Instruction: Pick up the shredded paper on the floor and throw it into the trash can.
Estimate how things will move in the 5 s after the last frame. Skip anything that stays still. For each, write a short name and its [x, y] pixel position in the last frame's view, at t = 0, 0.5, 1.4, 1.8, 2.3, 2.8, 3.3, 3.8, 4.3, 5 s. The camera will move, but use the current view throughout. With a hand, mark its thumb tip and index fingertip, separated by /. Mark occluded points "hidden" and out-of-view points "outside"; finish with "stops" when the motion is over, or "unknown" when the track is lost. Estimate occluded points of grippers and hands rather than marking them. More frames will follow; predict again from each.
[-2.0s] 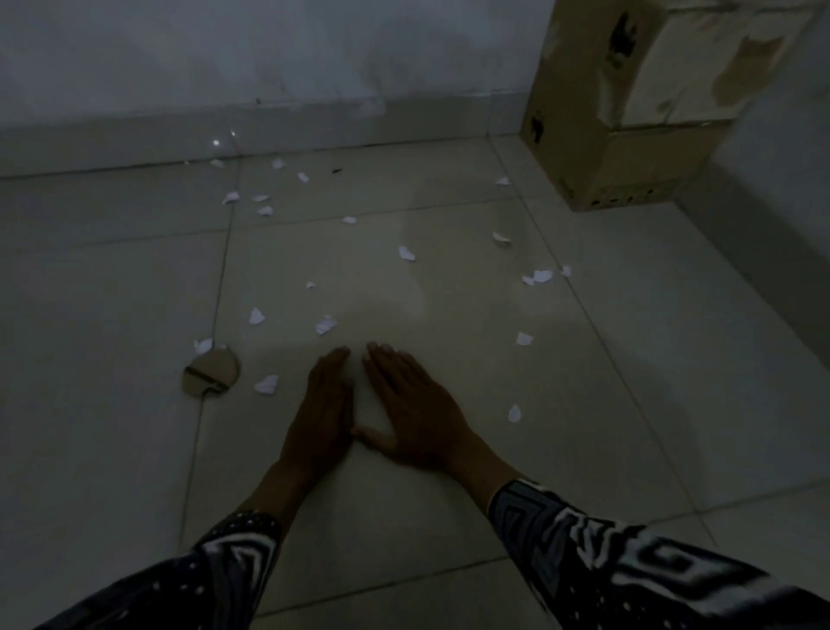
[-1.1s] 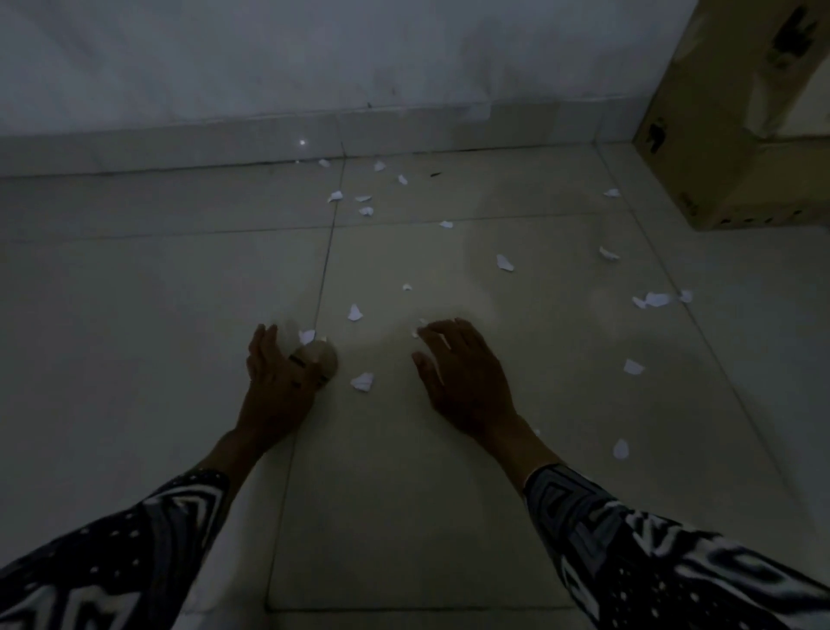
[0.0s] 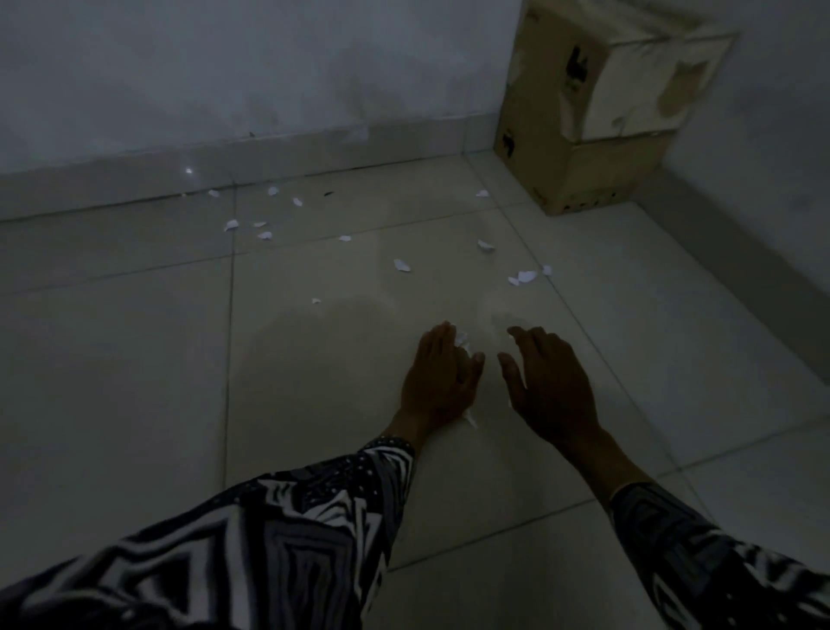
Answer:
round brown cardboard piece: [462, 362] [456, 369] [447, 372] [453, 370] [450, 368] [435, 359] [435, 355] [432, 358] [451, 363] [437, 360]
bunch of white paper scraps: [462, 340] [458, 339] [446, 343] [452, 342] [448, 340] [431, 336] [430, 332] [428, 335] [450, 333] [425, 382]
tiny white paper scrap: [316, 300] [316, 300] [316, 300] [316, 300] [316, 300] [316, 300] [320, 299] hidden hidden [426, 366]
left hand: [477, 356]/[448, 328] [430, 363]/[403, 333] [426, 376]/[400, 347] [455, 360]/[430, 330] [438, 364]/[416, 332] [384, 362]/[363, 334] [344, 296]/[318, 285] [362, 317]/[353, 308] [440, 370]/[426, 342] [394, 314]/[401, 312]
right hand: [507, 355]/[519, 334] [512, 339]/[520, 327] [477, 369]/[488, 345] [534, 396]/[555, 373] [448, 378]/[484, 347] [421, 357]/[445, 322] [423, 355]/[442, 323] [426, 364]/[436, 331] [464, 397]/[487, 358] [411, 391]/[430, 321]

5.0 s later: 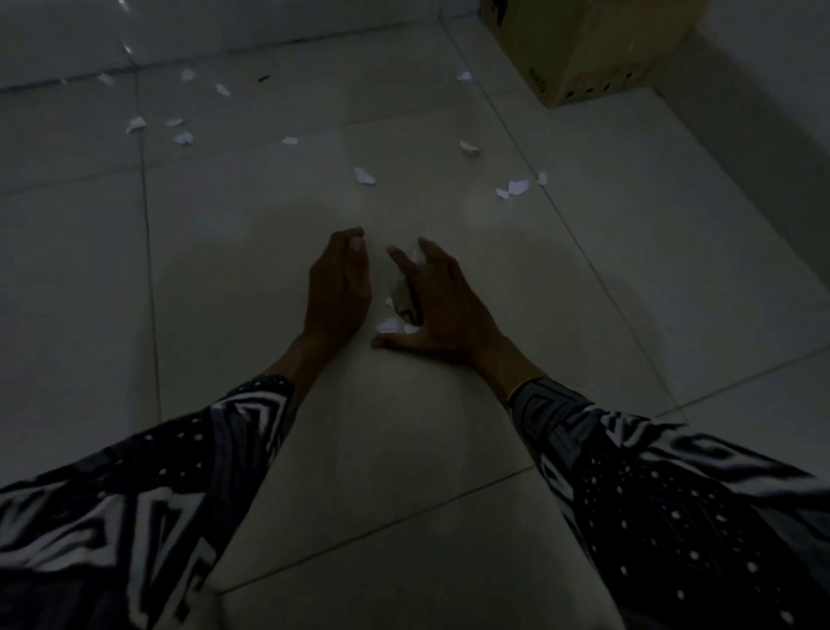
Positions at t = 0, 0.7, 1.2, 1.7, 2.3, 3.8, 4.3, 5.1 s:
round brown cardboard piece: [407, 299] [445, 293] [473, 289] [508, 313] [518, 313] [529, 317] stops
bunch of white paper scraps: [394, 325] [406, 302] [419, 318] [424, 317] hidden [382, 284] hidden hidden
left hand: [352, 242]/[361, 238] [370, 240]/[374, 239] [374, 314]/[364, 280] [442, 332]/[397, 293] [440, 298]/[429, 289] [394, 274]/[399, 278] [400, 249]/[403, 288] [425, 320]/[414, 277]
right hand: [379, 336]/[398, 250] [390, 294]/[407, 283] [484, 268]/[465, 280] [526, 285]/[500, 301] [528, 294]/[508, 302] [539, 300]/[521, 306] stops

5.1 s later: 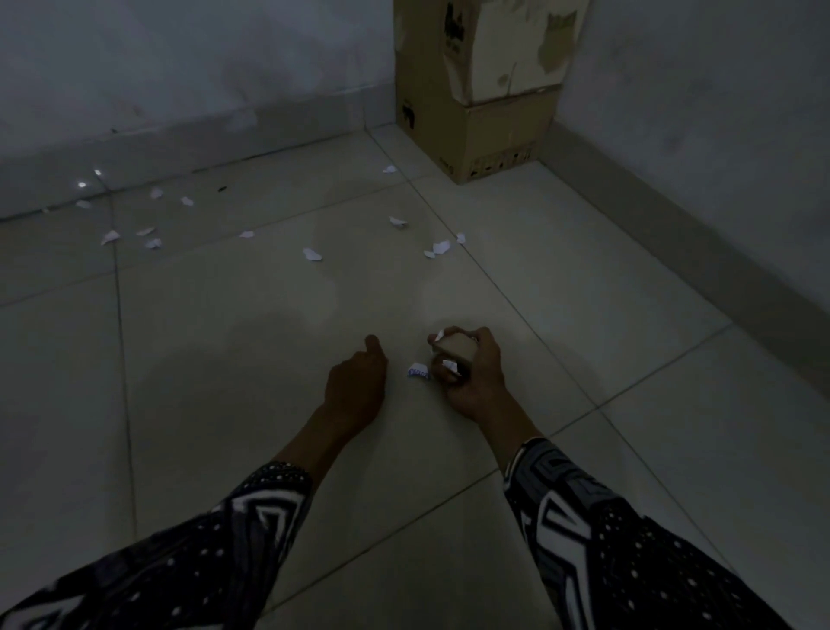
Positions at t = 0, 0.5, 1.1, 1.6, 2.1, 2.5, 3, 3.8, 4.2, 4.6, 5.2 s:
round brown cardboard piece: [456, 348] [456, 347] [464, 349] [502, 316] [604, 173] outside hidden hidden hidden hidden hidden
left hand: [375, 365]/[361, 330] [372, 359]/[370, 338] [421, 370]/[414, 356] [454, 292]/[433, 316] [662, 27]/[612, 78] outside unknown
right hand: [463, 334]/[445, 341] [464, 333]/[446, 339] [470, 335]/[452, 340] [509, 304]/[491, 307] [625, 152]/[594, 155] outside unknown

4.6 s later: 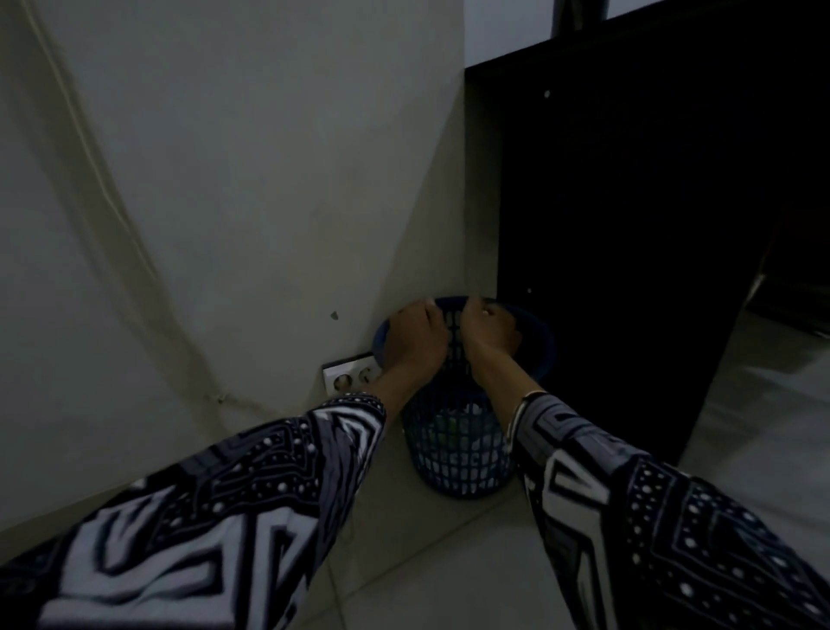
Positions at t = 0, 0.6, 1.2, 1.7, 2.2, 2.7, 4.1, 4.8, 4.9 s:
left hand: [430, 299]/[433, 336] [448, 363]/[450, 367] [445, 357]/[442, 370] [451, 340]/[444, 364] [444, 344]/[439, 367] [448, 335]/[446, 354] outside outside outside
right hand: [478, 296]/[470, 316] [466, 327]/[476, 333] [476, 336]/[471, 350] [476, 322]/[471, 340] [475, 326]/[473, 330] [479, 321]/[475, 322] outside outside outside

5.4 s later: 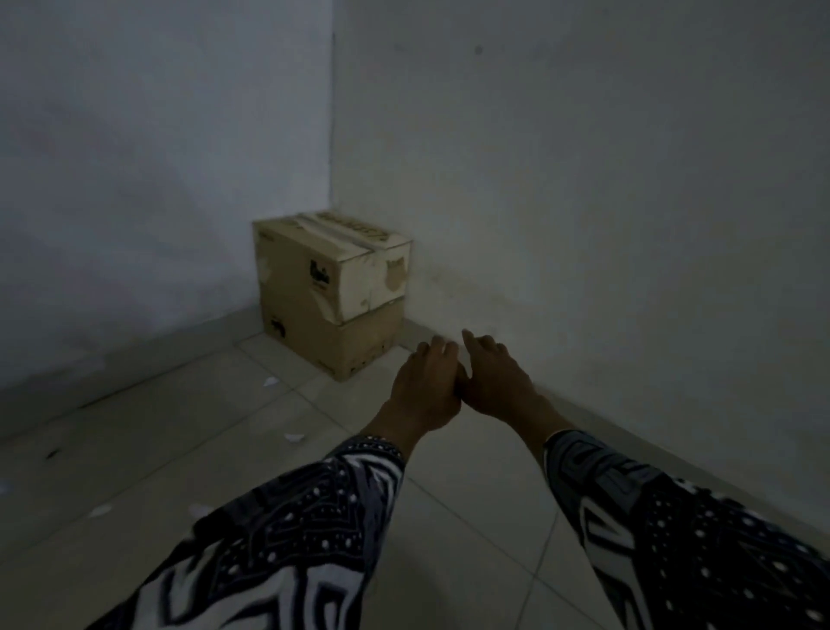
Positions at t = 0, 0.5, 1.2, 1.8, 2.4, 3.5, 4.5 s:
left hand: [450, 377]/[449, 359] [318, 443]/[311, 428] [311, 524]/[298, 488] [325, 602]/[307, 545] [317, 536]/[297, 497] [293, 490]/[290, 487] [273, 408]/[269, 373]
right hand: [451, 367]/[468, 327] [366, 451]/[380, 416] [329, 461]/[346, 436] [350, 480]/[337, 464] [349, 466]/[343, 479] [312, 438]/[322, 450] [296, 424]/[303, 439]

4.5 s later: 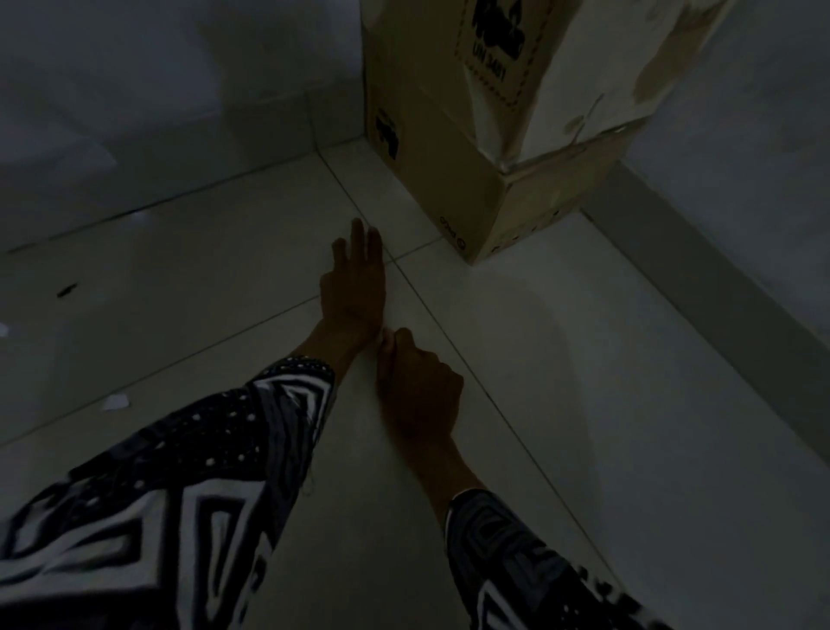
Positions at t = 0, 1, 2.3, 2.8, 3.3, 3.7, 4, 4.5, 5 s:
oblong white paper scrap: [238, 445] [238, 445] [238, 445] [238, 445] [238, 445] [260, 465] [278, 481] [313, 514] [210, 513]
left hand: [366, 286]/[365, 228] [363, 345]/[356, 345] [296, 526]/[300, 532] [281, 567]/[292, 560] [161, 552]/[168, 523] [245, 470]/[226, 444] [243, 479]/[255, 447] [295, 531]/[276, 538] [213, 542]/[230, 538]
right hand: [394, 338]/[402, 365] [393, 338]/[401, 366] [327, 459]/[261, 482] [293, 503]/[271, 540] [380, 463]/[356, 532] [398, 474]/[372, 552] [389, 492]/[374, 553] [367, 494]/[347, 562] [250, 472]/[181, 514]

